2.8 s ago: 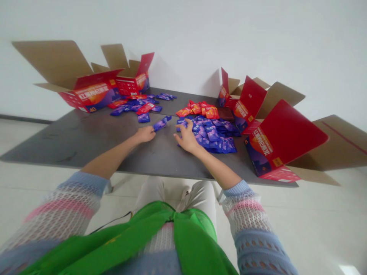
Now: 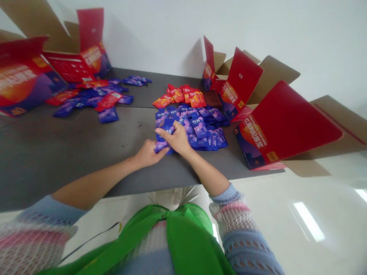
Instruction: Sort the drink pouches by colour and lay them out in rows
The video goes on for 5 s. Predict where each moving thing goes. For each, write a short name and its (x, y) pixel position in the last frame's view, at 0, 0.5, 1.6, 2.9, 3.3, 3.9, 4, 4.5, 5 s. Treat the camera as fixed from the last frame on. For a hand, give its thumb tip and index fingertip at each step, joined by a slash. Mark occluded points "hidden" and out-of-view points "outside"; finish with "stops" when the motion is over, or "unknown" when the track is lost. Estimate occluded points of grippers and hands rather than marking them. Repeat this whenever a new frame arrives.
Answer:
purple drink pouch: (165, 135) (163, 123) (212, 125) hidden hidden hidden hidden hidden hidden
purple drink pouch: (108, 115) (108, 115) (108, 115) (85, 117) (99, 91) (154, 126) (153, 129) (159, 126) (156, 127)
left hand: (169, 149)/(158, 155) (168, 143)/(161, 145) unknown
right hand: (155, 127)/(163, 128) (162, 125)/(164, 125) (210, 123)/(214, 128) (215, 116)/(215, 117) (206, 109)/(202, 112) (167, 133)/(162, 127) (166, 135)/(163, 131) (162, 136)/(165, 128) (161, 138)/(164, 130)

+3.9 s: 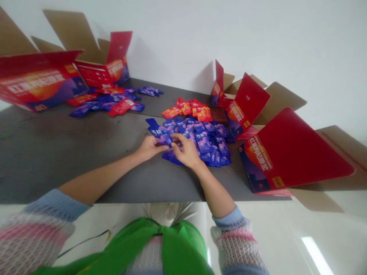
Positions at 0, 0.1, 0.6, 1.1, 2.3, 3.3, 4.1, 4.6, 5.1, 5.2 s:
purple drink pouch: (160, 135) (159, 139) (164, 136) (161, 137) (158, 139) (211, 122) (205, 111) (207, 115) stops
left hand: (170, 148)/(170, 144) (171, 150)/(170, 145) (170, 150)/(168, 150) (167, 152)/(165, 152) (158, 138)/(159, 144) (130, 116)/(139, 122) (126, 115)/(131, 120) (125, 111)/(112, 107) (122, 114)/(119, 109) (120, 115)/(121, 112)
right hand: (172, 144)/(168, 137) (170, 146)/(168, 141) (166, 146)/(170, 138) (165, 148)/(169, 140) (168, 147)/(173, 149) (215, 118)/(214, 126) (207, 109)/(211, 112) unknown

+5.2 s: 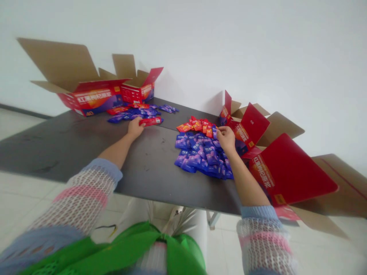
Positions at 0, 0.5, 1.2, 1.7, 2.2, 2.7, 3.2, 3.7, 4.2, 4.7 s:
red drink pouch: (150, 121) (163, 139) (184, 137) (186, 143) (189, 147) (182, 147) stops
left hand: (144, 125)/(144, 123) (158, 130)/(152, 133) (179, 141)/(177, 141) (182, 149)/(179, 153) (182, 151)/(178, 162) (177, 153)/(172, 161) (180, 154)/(177, 157) (180, 156)/(177, 156) (177, 157)/(177, 157) (180, 156)/(176, 157)
right hand: (217, 130)/(218, 129) (180, 146)/(182, 138) (177, 142)/(179, 158) (182, 148)/(172, 160) (178, 154)/(178, 170) (180, 153)/(179, 159) (178, 154)/(180, 157) (179, 155)/(182, 166) (177, 155)/(179, 170) (183, 152)/(184, 166)

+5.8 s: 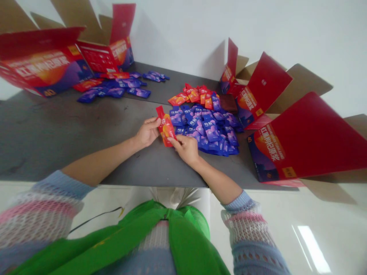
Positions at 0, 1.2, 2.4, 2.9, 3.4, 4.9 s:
red drink pouch: (167, 128) (220, 130) stops
purple drink pouch: (115, 92) (115, 92) hidden (115, 103) hidden (177, 119)
left hand: (165, 120)/(164, 122) (154, 110)/(160, 117) (120, 93)/(116, 91) (117, 109)/(117, 109) unknown
right hand: (168, 137)/(176, 149) (225, 130)/(231, 134) (188, 126)/(190, 134) (182, 131)/(186, 136) (181, 131)/(185, 135) (178, 131)/(183, 133)

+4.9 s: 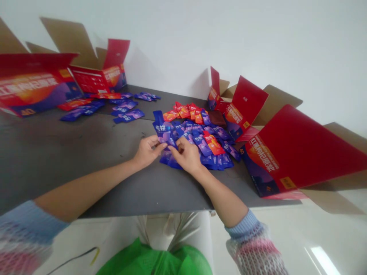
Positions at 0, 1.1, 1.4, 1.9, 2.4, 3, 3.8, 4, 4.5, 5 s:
purple drink pouch: (164, 132) (159, 143) (157, 140) (158, 140) (155, 141) (158, 140) (161, 136) (160, 136) (162, 136) (157, 140)
left hand: (169, 145)/(165, 146) (169, 157)/(166, 154) (164, 154)/(158, 159) (169, 151)/(166, 142) (165, 149)/(161, 152) (165, 149)/(156, 162) (164, 146)/(163, 154) (166, 146)/(165, 150) (170, 149)/(165, 152) (169, 152)/(168, 154)
right hand: (168, 147)/(174, 149) (161, 151)/(171, 159) (158, 153)/(167, 158) (166, 148)/(169, 151) (168, 145)/(169, 155) (167, 144)/(168, 156) (168, 147)/(170, 143) (167, 147)/(171, 148) (168, 147)/(170, 153) (165, 147)/(173, 157)

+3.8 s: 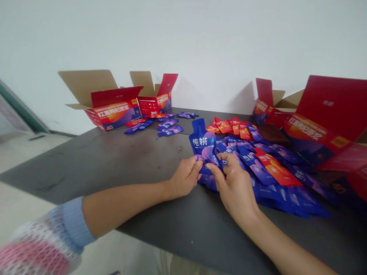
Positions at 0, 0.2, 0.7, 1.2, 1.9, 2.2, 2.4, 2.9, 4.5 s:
purple drink pouch: (204, 145) (201, 145) (203, 147) (195, 149) (192, 166) (190, 168) (195, 162) (210, 168) hidden
left hand: (204, 160)/(201, 171) (206, 161)/(204, 167) (211, 166)/(203, 169) (211, 169)/(207, 172) (195, 145)/(188, 157) (188, 145)/(179, 159) (191, 145)/(188, 151) (191, 150)/(190, 140) (177, 131)/(165, 132)
right hand: (209, 163)/(211, 159) (208, 163)/(211, 165) (208, 164)/(209, 171) (205, 162)/(214, 178) (198, 170)/(207, 190) (195, 171)/(202, 188) (200, 165)/(202, 179) (218, 162)/(229, 148) (201, 171)/(199, 171)

